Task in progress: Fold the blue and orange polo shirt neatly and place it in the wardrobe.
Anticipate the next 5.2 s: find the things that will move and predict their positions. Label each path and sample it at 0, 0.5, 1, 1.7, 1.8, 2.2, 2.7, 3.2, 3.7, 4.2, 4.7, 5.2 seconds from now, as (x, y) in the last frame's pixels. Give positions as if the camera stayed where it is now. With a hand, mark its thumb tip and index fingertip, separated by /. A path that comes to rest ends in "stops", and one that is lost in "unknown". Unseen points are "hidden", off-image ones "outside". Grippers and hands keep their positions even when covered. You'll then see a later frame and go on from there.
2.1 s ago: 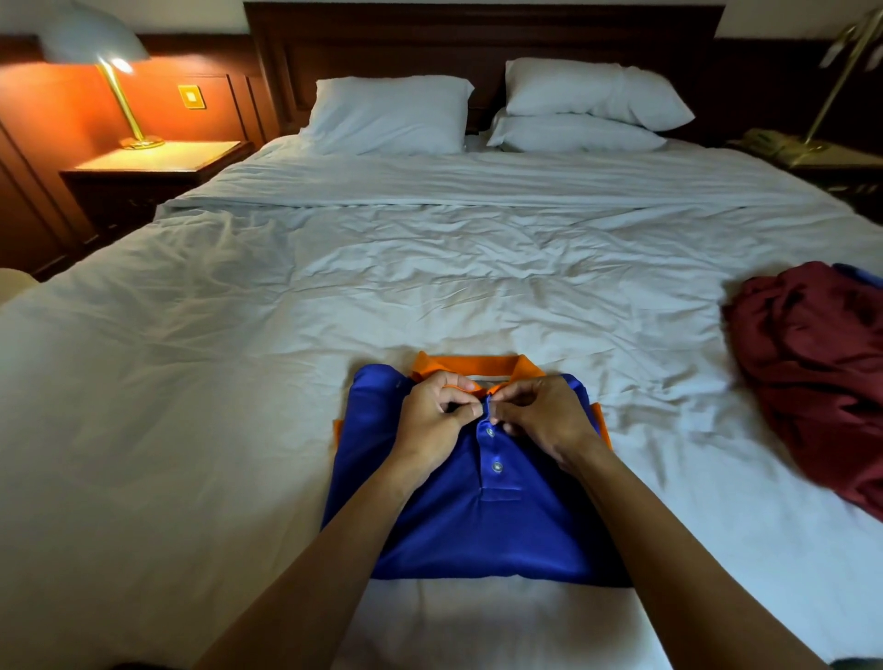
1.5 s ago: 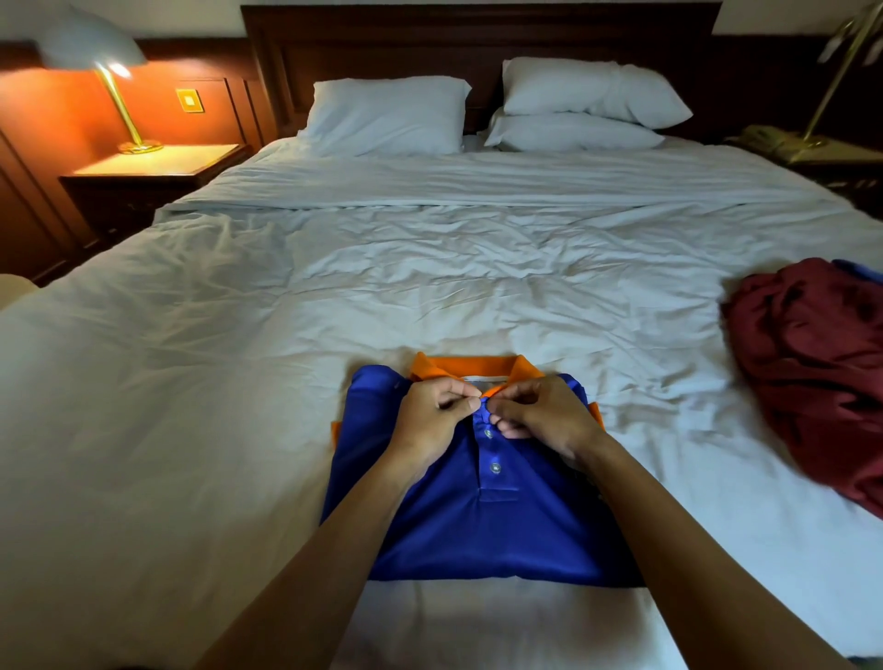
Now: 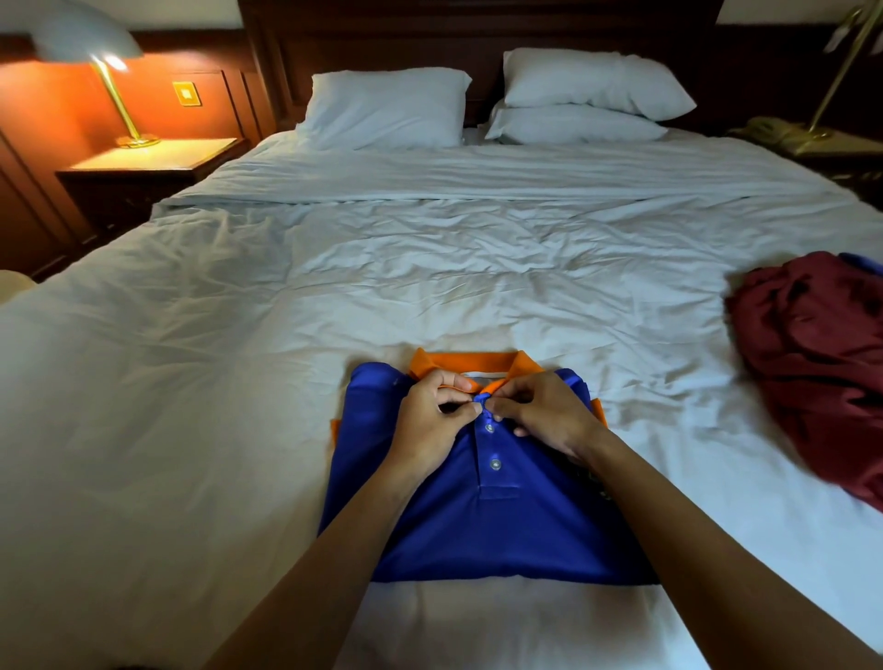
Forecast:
left hand: (481, 404)/(472, 389) (480, 410)/(471, 392) (479, 408)/(466, 400) (470, 374)/(452, 373) (466, 373)/(446, 378) (446, 381)/(426, 376) (426, 376)/(439, 340) (449, 373)/(443, 374) (434, 382)/(433, 368) (472, 370)/(445, 379) (493, 380)/(476, 384) (383, 374)/(377, 381)
right hand: (488, 401)/(487, 408) (492, 401)/(488, 406) (492, 399)/(507, 414) (479, 363)/(492, 381) (492, 343)/(487, 366) (496, 384)/(506, 380) (532, 339)/(524, 329) (526, 352)/(540, 332) (529, 399)/(542, 363) (484, 367)/(494, 367) (515, 346)/(509, 343) (551, 376)/(555, 373)

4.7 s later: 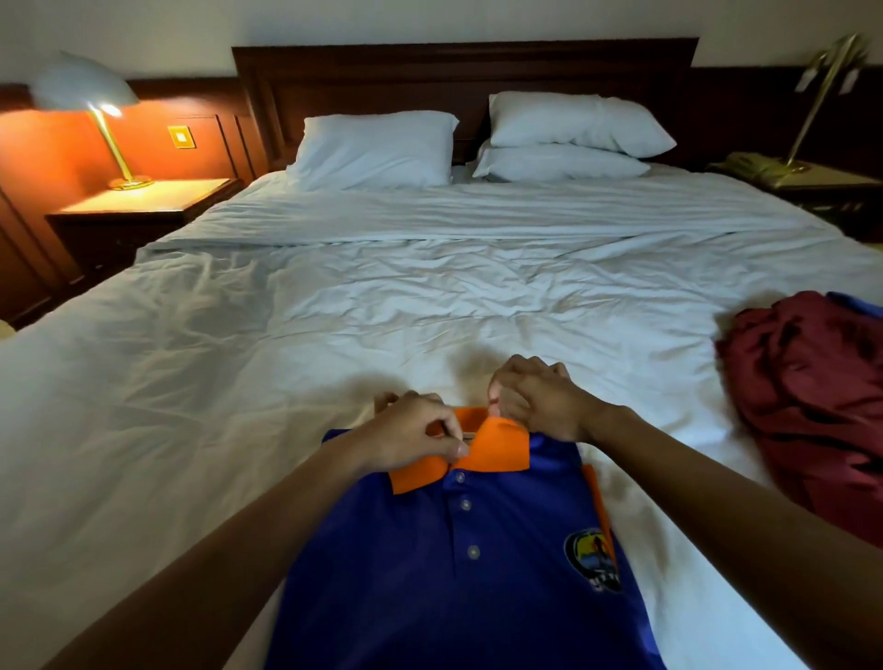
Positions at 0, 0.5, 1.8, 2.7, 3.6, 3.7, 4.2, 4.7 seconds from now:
blue polo shirt with orange collar: (462, 560) (461, 552) (460, 585) (457, 576) (461, 565) (461, 567) (457, 575) outside
left hand: (473, 446)/(456, 449) (359, 436)/(352, 443) (321, 580)/(255, 632) (403, 568)/(367, 477) (395, 441)/(372, 422) (397, 436)/(378, 441) (404, 460)/(389, 460) outside
right hand: (497, 405)/(492, 400) (537, 436)/(541, 432) (596, 607)/outside (517, 564)/(551, 487) (512, 444)/(525, 412) (495, 442)/(515, 430) (503, 467)/(509, 464) outside

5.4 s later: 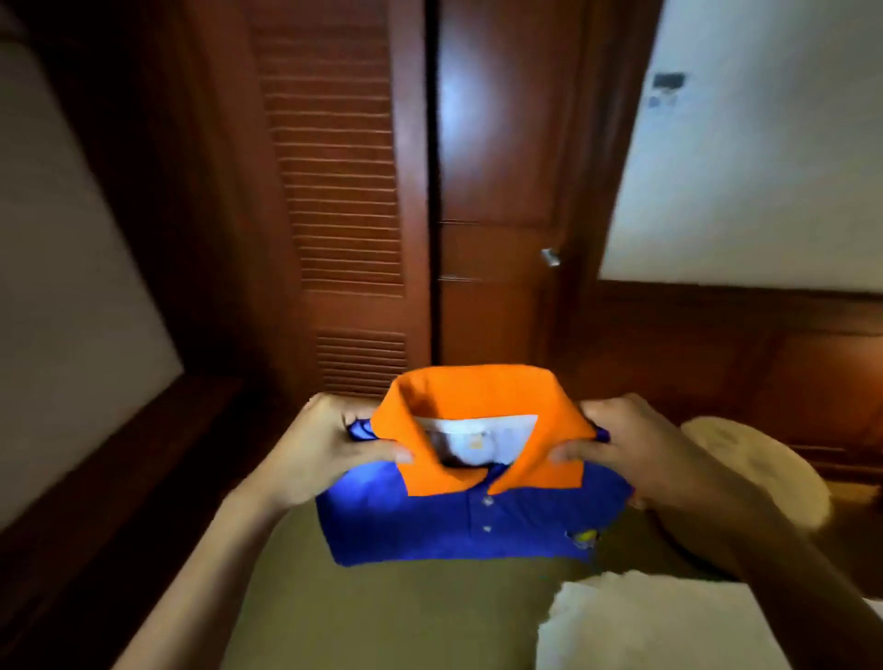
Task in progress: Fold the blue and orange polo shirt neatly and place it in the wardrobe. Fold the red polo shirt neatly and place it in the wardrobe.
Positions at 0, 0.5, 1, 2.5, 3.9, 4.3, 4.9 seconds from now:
blue polo shirt with orange collar: (476, 500) (254, 439) (113, 400) (65, 526) (56, 517) stops

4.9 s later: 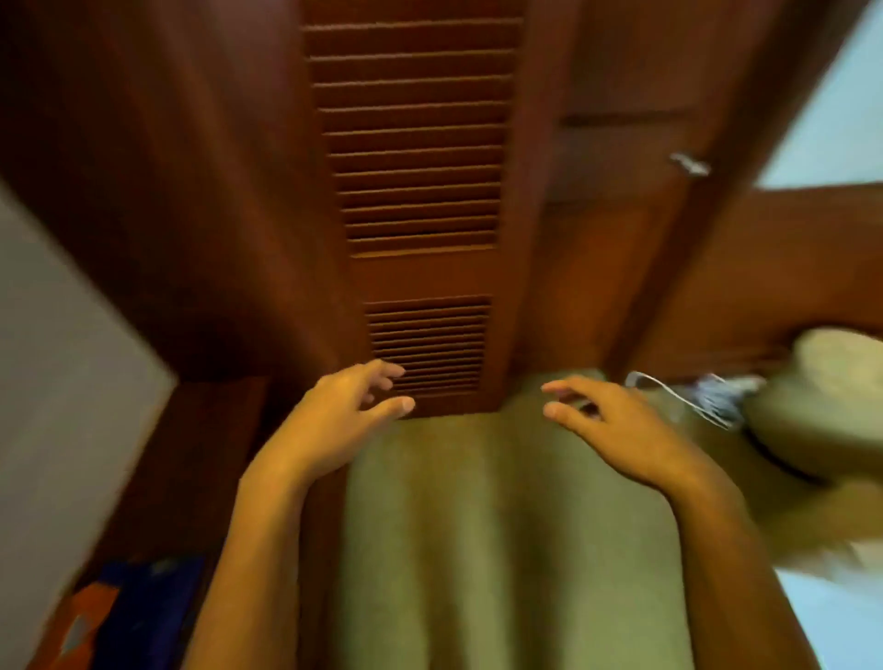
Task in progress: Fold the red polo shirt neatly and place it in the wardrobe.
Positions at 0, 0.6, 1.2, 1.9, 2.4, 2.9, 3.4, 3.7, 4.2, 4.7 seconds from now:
left hand: (411, 400)/(408, 370) outside unknown

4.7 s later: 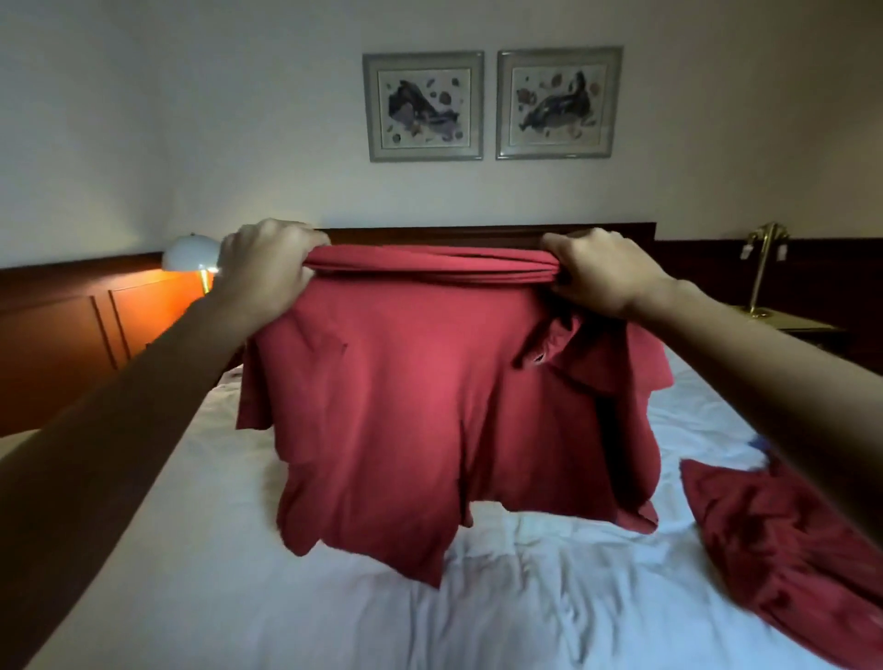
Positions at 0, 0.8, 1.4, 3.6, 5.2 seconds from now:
red polo shirt: (441, 394) (449, 395) (441, 443) (474, 384) (485, 548)
left hand: (310, 263)/(326, 251) (270, 240)/(285, 249) (461, 340)/(485, 305) (395, 218)/(370, 200) (285, 597)/(302, 590)
right hand: (548, 284)/(551, 259) (574, 308)/(596, 304) (523, 348)/(533, 359) (572, 243)/(584, 227) (525, 604)/(518, 566)

